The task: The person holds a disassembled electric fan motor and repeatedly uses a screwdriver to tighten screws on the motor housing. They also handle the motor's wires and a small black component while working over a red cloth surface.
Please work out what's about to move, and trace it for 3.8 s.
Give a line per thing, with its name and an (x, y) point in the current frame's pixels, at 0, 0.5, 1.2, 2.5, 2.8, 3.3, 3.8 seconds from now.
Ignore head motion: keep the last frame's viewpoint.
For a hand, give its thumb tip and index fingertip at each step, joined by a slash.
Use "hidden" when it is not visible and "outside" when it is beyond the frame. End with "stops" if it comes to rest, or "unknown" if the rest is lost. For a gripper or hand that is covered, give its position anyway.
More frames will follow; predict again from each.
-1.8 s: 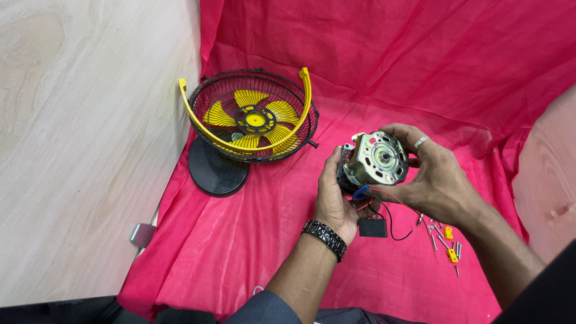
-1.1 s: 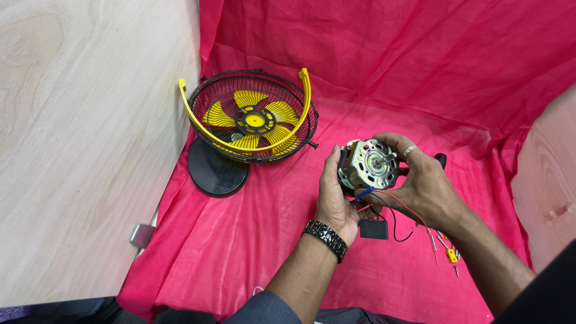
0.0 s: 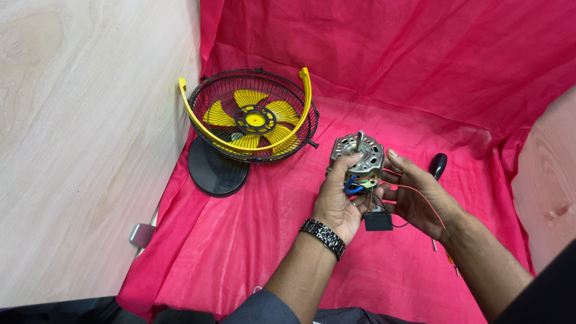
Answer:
metal fan motor with wires and capacitor: (358, 162) (380, 160) (399, 142) (397, 162) (401, 160) (406, 150) (409, 145)
left hand: (353, 157)/(362, 158) (373, 151)/(385, 157) (396, 154)/(400, 166) (384, 149)/(388, 158) (395, 150)/(398, 161) (419, 159)/(413, 166) (443, 176)/(423, 172)
right hand: (392, 150)/(373, 163) (404, 140)/(381, 157) (423, 131)/(390, 146) (408, 146)/(382, 167) (414, 140)/(386, 162) (423, 137)/(390, 152) (426, 132)/(397, 141)

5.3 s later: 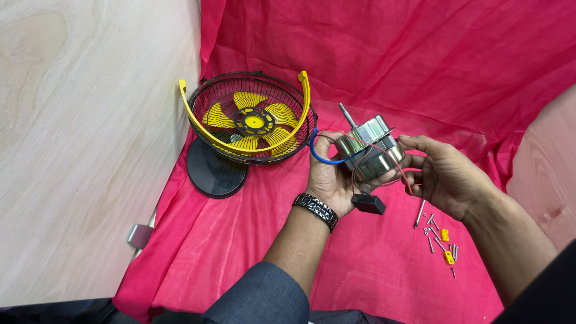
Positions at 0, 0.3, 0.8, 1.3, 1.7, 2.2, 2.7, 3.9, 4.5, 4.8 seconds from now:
metal fan motor with wires and capacitor: (371, 149) (373, 147) (371, 148) (361, 137) (358, 138) (355, 141) (364, 137) (372, 142) (371, 145) (371, 146)
left hand: (336, 129)/(376, 133) (335, 133)/(377, 128) (342, 136)/(374, 121) (363, 133)/(348, 115) (359, 134)/(342, 120) (340, 127)/(338, 123) (353, 121)/(338, 117) (364, 132)/(376, 119) (365, 125)/(381, 116) (363, 132)/(381, 123)
right hand: (403, 136)/(397, 147) (412, 129)/(400, 138) (423, 127)/(384, 150) (366, 168)/(356, 193) (357, 176)/(357, 191) (369, 167)/(370, 184) (400, 152)/(409, 172) (430, 143)/(453, 170) (419, 144)/(407, 125) (411, 129)/(383, 145)

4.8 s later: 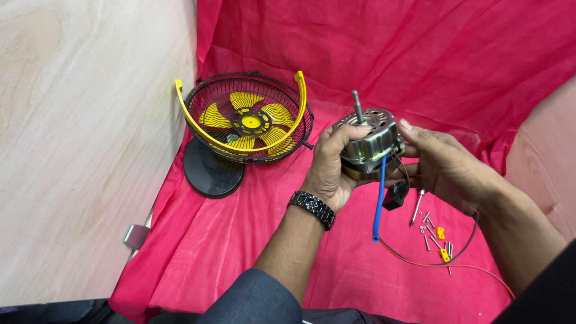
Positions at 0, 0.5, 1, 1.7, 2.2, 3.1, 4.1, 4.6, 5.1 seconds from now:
metal fan motor with wires and capacitor: (368, 144) (383, 146) (386, 156) (391, 167) (390, 184) (392, 193) (381, 202) (355, 186) (358, 190)
left hand: (360, 129)/(378, 121) (390, 144)/(349, 116) (411, 159)/(387, 141) (398, 203)/(382, 143) (392, 219)/(387, 163) (395, 193)/(384, 188) (383, 195)/(375, 197) (352, 179)/(353, 186) (361, 190)/(350, 183)
right hand: (408, 126)/(380, 142) (409, 148)/(378, 151) (407, 170)/(384, 157) (415, 204)/(399, 152) (409, 219)/(395, 168) (414, 196)/(394, 188) (414, 203)/(399, 208) (455, 233)/(457, 223) (436, 219)/(442, 214)

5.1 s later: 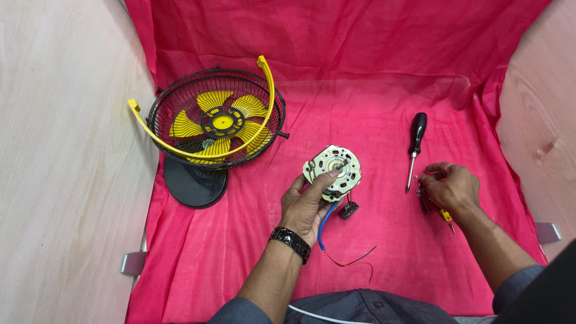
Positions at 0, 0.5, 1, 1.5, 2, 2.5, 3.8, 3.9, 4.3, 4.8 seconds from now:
metal fan motor with wires and capacitor: (332, 174) (335, 179) (343, 185) (343, 185) (347, 186) (346, 191) (330, 199) (330, 203) (328, 215) (330, 219)
long silver screw: hidden hidden (367, 157) (357, 163) hidden hidden hidden hidden hidden hidden
left hand: (333, 175)/(325, 167) (339, 186)/(325, 171) (348, 197)/(330, 172) (349, 203)/(333, 170) (348, 211)/(336, 165) (331, 202)/(340, 171) (310, 178)/(329, 175) (312, 177)/(329, 177) (313, 191)/(329, 193) (315, 199)/(332, 202)
right hand: (423, 179)/(429, 172) (427, 164)/(432, 163) (384, 152)/(383, 143) (369, 163)/(366, 149) (368, 167)/(359, 161) (361, 163)/(346, 167) (369, 173)/(360, 177) (371, 186)/(364, 189) (416, 186)/(414, 186) (416, 179)/(419, 176)

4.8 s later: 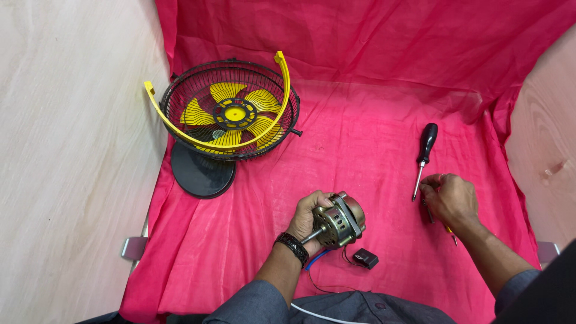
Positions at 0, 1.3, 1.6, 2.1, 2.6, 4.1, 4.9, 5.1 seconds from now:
right hand: (424, 188)/(427, 185) (351, 197)/(347, 203) (351, 198)/(346, 203) (356, 201)/(355, 200) (355, 199)/(355, 202) (351, 190)/(346, 200) (354, 192)/(347, 202) (355, 198)/(349, 200)

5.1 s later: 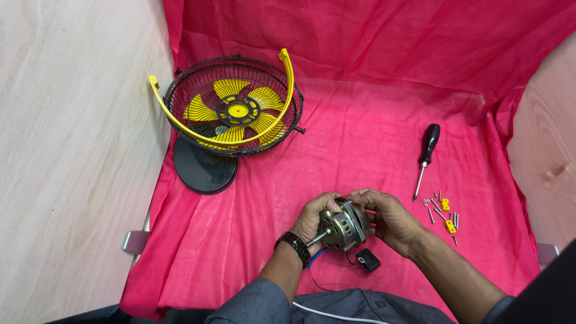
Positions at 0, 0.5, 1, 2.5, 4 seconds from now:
metal fan motor with wires and capacitor: (344, 223) (344, 223) (344, 224) (358, 203) (377, 182)
left hand: (336, 203)/(347, 199) (335, 203)/(348, 202) (335, 202)/(349, 201) (350, 179)/(365, 181) (362, 155)/(389, 156)
right hand: (358, 197)/(352, 198) (355, 189)/(347, 201) (358, 196)/(350, 200) (370, 166)/(363, 180) (387, 132)/(379, 158)

